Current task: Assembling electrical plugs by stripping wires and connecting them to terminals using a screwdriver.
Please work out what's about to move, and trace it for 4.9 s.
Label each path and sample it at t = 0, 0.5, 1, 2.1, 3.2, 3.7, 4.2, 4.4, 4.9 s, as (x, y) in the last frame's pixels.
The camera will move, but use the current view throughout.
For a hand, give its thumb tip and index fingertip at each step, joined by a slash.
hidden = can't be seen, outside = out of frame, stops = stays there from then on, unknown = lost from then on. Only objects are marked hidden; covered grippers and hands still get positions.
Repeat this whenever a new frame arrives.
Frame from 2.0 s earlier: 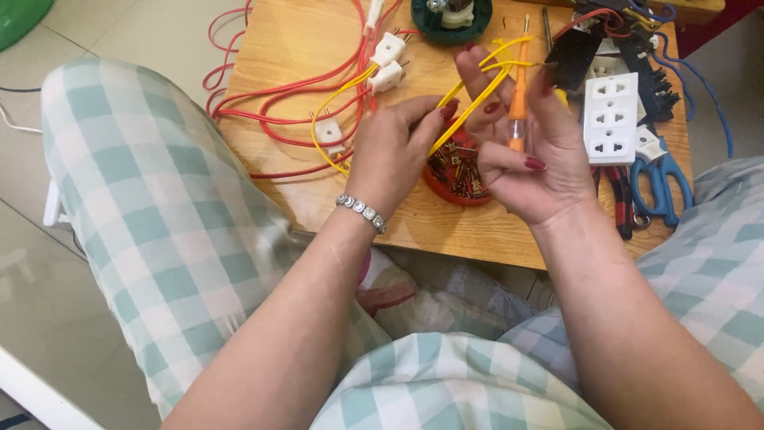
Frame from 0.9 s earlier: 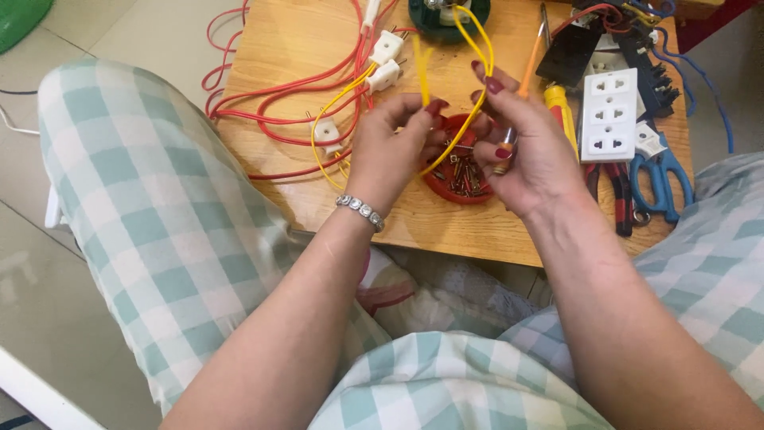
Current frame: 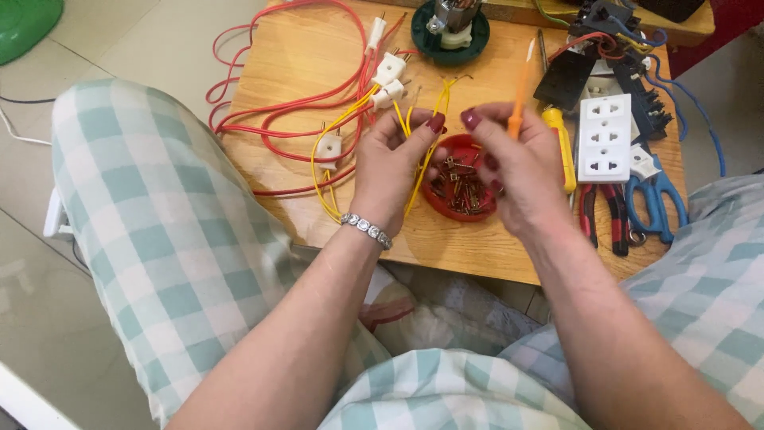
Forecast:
orange screwdriver: (517, 113) (522, 110) (548, 96) (525, 131) (514, 141) (499, 137) (495, 141) (504, 141) (504, 119)
yellow wires with white plugs: (406, 173) (399, 162) (398, 152) (400, 156) (394, 162) (391, 156) (390, 157) (388, 158) (396, 163)
left hand: (439, 124)/(430, 119) (448, 151)/(448, 135) (457, 148)/(452, 134) (452, 162)/(447, 151) (442, 164)/(443, 155) (442, 159)/(443, 151) (436, 158)/(437, 151) (436, 161)/(439, 153) (440, 170)/(439, 162)
right hand: (466, 114)/(477, 114) (476, 107)/(485, 116) (509, 105)/(516, 114) (512, 159)/(504, 149) (489, 144)/(489, 162) (470, 164)/(470, 159) (467, 166)/(469, 161) (478, 156)/(477, 159) (467, 159)/(468, 127)

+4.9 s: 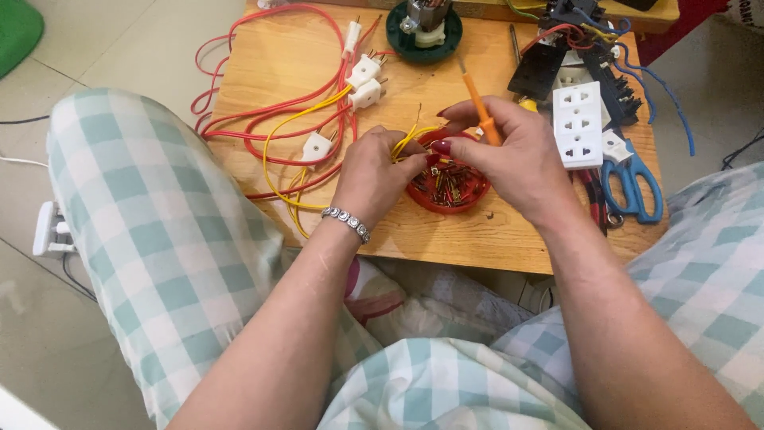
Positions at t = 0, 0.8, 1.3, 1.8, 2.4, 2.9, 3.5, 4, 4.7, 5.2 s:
orange screwdriver: (481, 110) (502, 98) (461, 136) (476, 115) (477, 107) (476, 110) (474, 118) (478, 149) (468, 125) (472, 131)
yellow wires with white plugs: (380, 158) (382, 160) (391, 168) (382, 160) (383, 153) (384, 149) (378, 152) (379, 154) (379, 155) (388, 161)
left hand: (423, 163)/(422, 155) (434, 173)/(431, 162) (436, 179)/(432, 162) (436, 157)/(436, 141) (429, 144)/(432, 145) (427, 135)/(429, 158) (427, 153)/(429, 147) (429, 158)/(432, 149) (427, 158)/(429, 153) (437, 165)/(438, 158)
right hand: (448, 150)/(448, 119) (469, 113)/(471, 108) (437, 154)/(444, 159) (455, 134)/(458, 144) (454, 123)/(452, 130) (452, 137)/(453, 132) (461, 144)/(456, 149) (462, 138)/(466, 148) (452, 143)/(460, 158) (465, 148)/(469, 165)

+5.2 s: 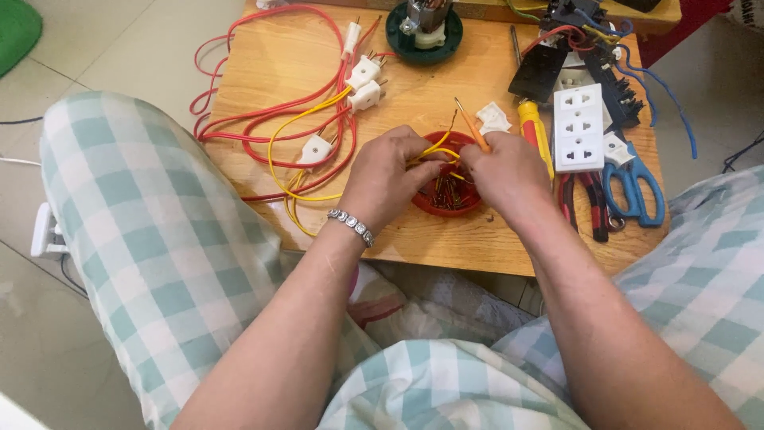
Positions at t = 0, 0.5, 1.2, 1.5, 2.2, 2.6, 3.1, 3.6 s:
orange screwdriver: (476, 135) (510, 107) (496, 112) (513, 114) (510, 131) (533, 126) (527, 129) (517, 124)
yellow wires with white plugs: (392, 165) (386, 165) (383, 168) (323, 155) (327, 170) (328, 173) (317, 178) (339, 184)
left hand: (442, 169)/(442, 162) (433, 171)/(437, 167) (428, 169)/(433, 162) (382, 136)/(365, 118) (426, 156)/(419, 154) (412, 170)/(410, 151) (386, 135)/(381, 117) (350, 152)/(344, 133)
right hand: (469, 152)/(473, 168) (491, 101)/(478, 126) (463, 121)/(466, 124) (482, 124)/(481, 122) (494, 149)/(488, 144) (521, 149)/(525, 140) (515, 147)/(515, 138) (506, 146)/(503, 136)

